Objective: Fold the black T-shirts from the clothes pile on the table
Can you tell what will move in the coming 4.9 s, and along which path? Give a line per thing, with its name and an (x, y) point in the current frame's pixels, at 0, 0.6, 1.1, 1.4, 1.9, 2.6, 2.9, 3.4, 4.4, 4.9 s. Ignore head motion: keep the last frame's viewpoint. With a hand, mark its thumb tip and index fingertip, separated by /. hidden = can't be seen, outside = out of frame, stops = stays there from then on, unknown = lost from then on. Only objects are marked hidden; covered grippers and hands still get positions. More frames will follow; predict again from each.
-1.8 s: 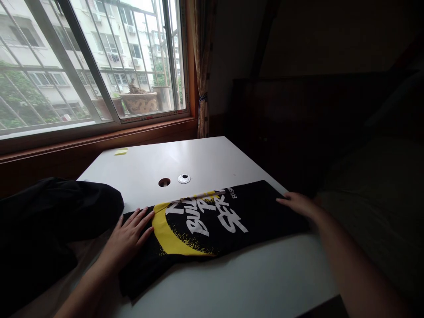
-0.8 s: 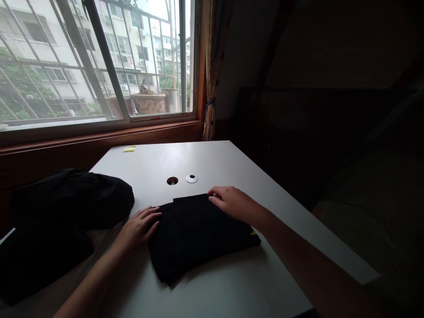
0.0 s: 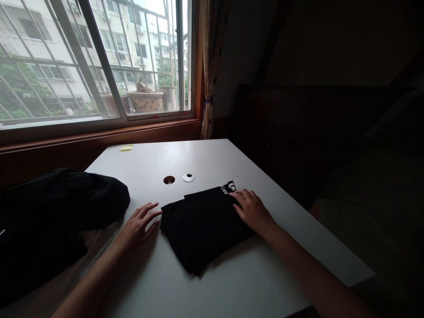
black T-shirt with yellow and white print: (204, 225) (208, 223) (208, 223) (208, 223) (211, 219) (213, 218) (209, 222) (205, 229) (202, 228) (204, 222)
left hand: (159, 222)/(163, 213) (158, 221)/(163, 215) (157, 221)/(162, 216) (163, 223)/(170, 214) (196, 207)/(193, 201) (187, 210)/(188, 198) (173, 216)/(173, 202) (190, 219)/(191, 203) (165, 207)/(166, 199) (167, 207)/(168, 198)
right hand: (235, 205)/(227, 196) (214, 262)/(211, 252) (217, 249)/(216, 251) (221, 233)/(219, 233) (224, 236)/(221, 237) (209, 255)/(207, 255) (192, 268)/(195, 268) (205, 215)/(201, 201) (219, 198)/(217, 187) (201, 273)/(197, 251)

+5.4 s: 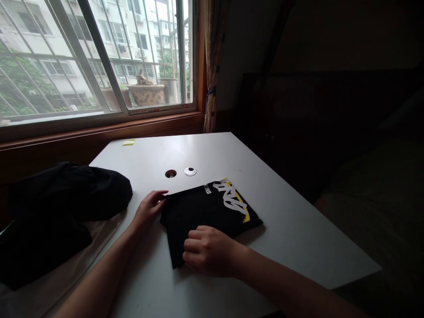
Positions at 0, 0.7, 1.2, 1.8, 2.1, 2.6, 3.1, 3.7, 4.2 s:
black T-shirt with yellow and white print: (205, 218) (203, 217) (203, 226) stops
left hand: (167, 199)/(168, 192) (161, 200)/(163, 195) (174, 209)/(180, 196) (174, 211)/(173, 196) (174, 210)/(170, 195) (172, 211)/(168, 196) (174, 209)/(172, 191) (199, 231)/(203, 209) (170, 207)/(173, 195)
right hand: (187, 260)/(196, 261) (186, 260)/(189, 260) (195, 218)/(189, 205) (221, 187)/(221, 177) (220, 186)/(223, 175) (210, 203)/(209, 188) (225, 195)/(224, 183) (208, 221)/(202, 203) (196, 252)/(187, 224)

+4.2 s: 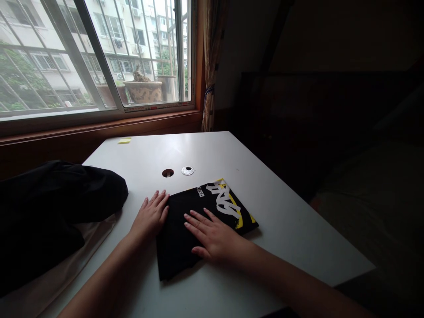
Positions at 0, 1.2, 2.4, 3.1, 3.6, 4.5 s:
black T-shirt with yellow and white print: (200, 224) (198, 227) (201, 234) (203, 232) (201, 237) (201, 237)
left hand: (166, 208)/(170, 195) (163, 207)/(170, 197) (167, 221)/(173, 209) (167, 209)/(169, 203) (168, 216)/(171, 206) (159, 207)/(162, 210)
right hand: (192, 254)/(184, 225) (211, 259)/(198, 234) (228, 206)/(223, 193) (174, 302)/(164, 251) (181, 243)/(175, 219) (165, 245)/(164, 220)

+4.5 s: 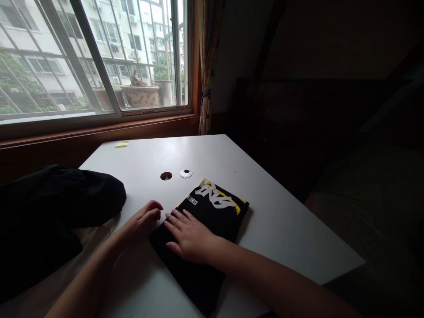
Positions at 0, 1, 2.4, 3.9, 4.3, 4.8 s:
left hand: (159, 209)/(161, 212) (171, 222)/(172, 212) (173, 217)/(176, 201) (185, 234)/(196, 216) (183, 234)/(189, 213) (182, 233)/(188, 213)
right hand: (166, 248)/(163, 223) (222, 221)/(224, 224) (203, 185)/(199, 179) (207, 192)/(204, 183) stops

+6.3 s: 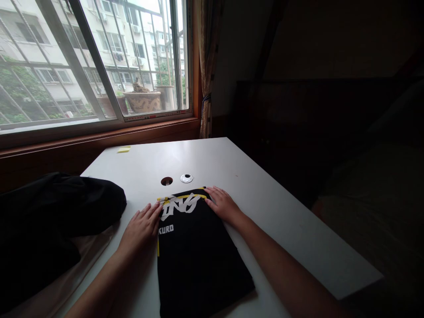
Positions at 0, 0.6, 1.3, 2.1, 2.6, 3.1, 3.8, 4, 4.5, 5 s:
black T-shirt with yellow and white print: (199, 248) (199, 249) (199, 249) (191, 234) (190, 233) (189, 231) stops
left hand: (159, 219)/(162, 206) (158, 216)/(159, 206) (161, 217)/(156, 219) (158, 208)/(158, 210) (157, 219)/(163, 219) (159, 233)/(165, 228) (158, 224)/(166, 223) (157, 222)/(163, 224) (155, 221)/(160, 223) (152, 218)/(159, 220)

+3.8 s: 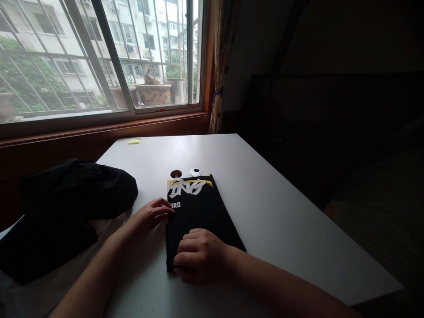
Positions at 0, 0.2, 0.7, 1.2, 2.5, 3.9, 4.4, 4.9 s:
black T-shirt with yellow and white print: (199, 221) (199, 221) (199, 222) (199, 223) (200, 226) (287, 217) (293, 208) (296, 205)
right hand: (176, 272)/(180, 267) (175, 273)/(180, 268) (170, 284)/(178, 273) (175, 293)/(165, 287) (212, 210)/(214, 191) (241, 210)/(234, 198) (257, 198)/(248, 189) (248, 209)/(242, 196)

